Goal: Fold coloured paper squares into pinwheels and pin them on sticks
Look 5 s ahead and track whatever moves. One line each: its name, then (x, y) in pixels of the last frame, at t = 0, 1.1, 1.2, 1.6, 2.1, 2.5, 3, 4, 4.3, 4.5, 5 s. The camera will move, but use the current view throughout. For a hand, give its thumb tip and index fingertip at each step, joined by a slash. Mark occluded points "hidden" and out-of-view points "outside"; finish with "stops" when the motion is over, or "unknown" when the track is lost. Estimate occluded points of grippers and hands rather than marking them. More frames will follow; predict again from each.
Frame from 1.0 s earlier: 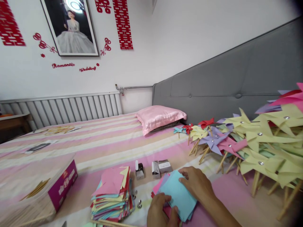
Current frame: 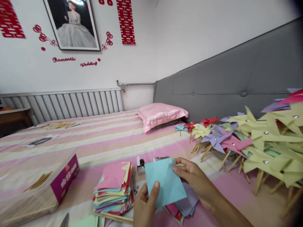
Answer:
light blue paper square: (165, 183) (166, 201) (166, 201) (169, 204) (162, 167) (150, 181) (165, 201) (168, 204) (169, 203) (169, 204) (168, 200)
left hand: (159, 181)/(157, 178) (153, 180)/(161, 181) (157, 184)/(162, 185) (159, 186)/(164, 189) (159, 185)/(162, 183) (151, 184)/(149, 179) (160, 192)/(162, 187) (163, 196)/(170, 205) (165, 196)/(172, 201) (169, 200)/(171, 204) (168, 196)/(167, 195)
right hand: (172, 166)/(170, 165) (182, 189)/(177, 192) (182, 193)/(176, 195) (186, 201)/(176, 208) (173, 162)/(176, 173) (164, 176)/(166, 188) (185, 204)/(172, 193) (178, 211)/(180, 208) (178, 206)/(180, 203) (178, 205)/(181, 202) (174, 197)/(172, 191)

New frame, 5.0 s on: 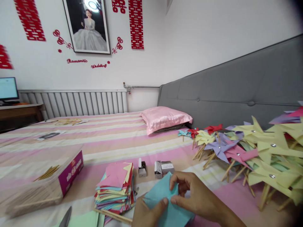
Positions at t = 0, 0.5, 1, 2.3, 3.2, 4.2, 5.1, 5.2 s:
light blue paper square: (168, 202) (166, 198) (164, 196) (160, 194) (147, 189) (154, 189) stops
left hand: (168, 198)/(167, 198) (166, 195)/(166, 192) (165, 190)/(165, 188) (161, 190)/(159, 190) (148, 186)/(144, 182) (156, 186)/(155, 190) (157, 186)/(147, 175) (158, 186)/(148, 175)
right hand: (175, 201)/(172, 194) (172, 192)/(170, 196) (171, 193)/(164, 180) (169, 186)/(167, 159) (171, 203)/(160, 193) (161, 187)/(165, 192) (160, 186)/(167, 173) (160, 185)/(166, 165)

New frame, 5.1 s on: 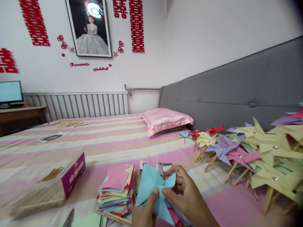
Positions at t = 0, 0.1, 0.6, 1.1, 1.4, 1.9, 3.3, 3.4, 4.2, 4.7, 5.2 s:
light blue paper square: (157, 190) (158, 191) (165, 191) (170, 204) (171, 205) (149, 190) (157, 190) (158, 190) (157, 190) (163, 191) (174, 206)
left hand: (159, 188)/(149, 177) (160, 188)/(150, 177) (160, 187)/(160, 187) (171, 200)/(172, 200) (171, 201)/(172, 201) (149, 186)/(147, 186) (160, 187)/(158, 190) (161, 187)/(159, 191) (159, 188)/(158, 191) (164, 189)/(163, 189) (175, 202)/(173, 209)
right hand: (162, 188)/(169, 175) (162, 187)/(168, 167) (168, 183)/(169, 164) (170, 203)/(165, 174) (169, 201)/(165, 172) (171, 184)/(168, 184) (159, 190)/(165, 194) (159, 189)/(167, 194) (161, 189)/(168, 195) (166, 184)/(171, 165) (174, 203)/(168, 174)

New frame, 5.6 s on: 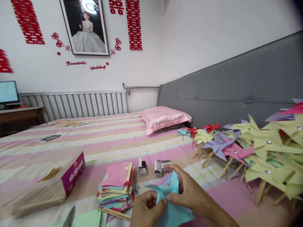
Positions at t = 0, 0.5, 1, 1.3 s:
light blue paper square: (170, 202) (145, 188) (150, 188) (149, 186)
left hand: (169, 199)/(164, 206) (144, 186)/(140, 190) (151, 185)/(150, 185) (152, 185)/(150, 187)
right hand: (169, 199)/(163, 169) (164, 194)/(157, 191) (156, 205)/(152, 207) (155, 188)/(158, 195)

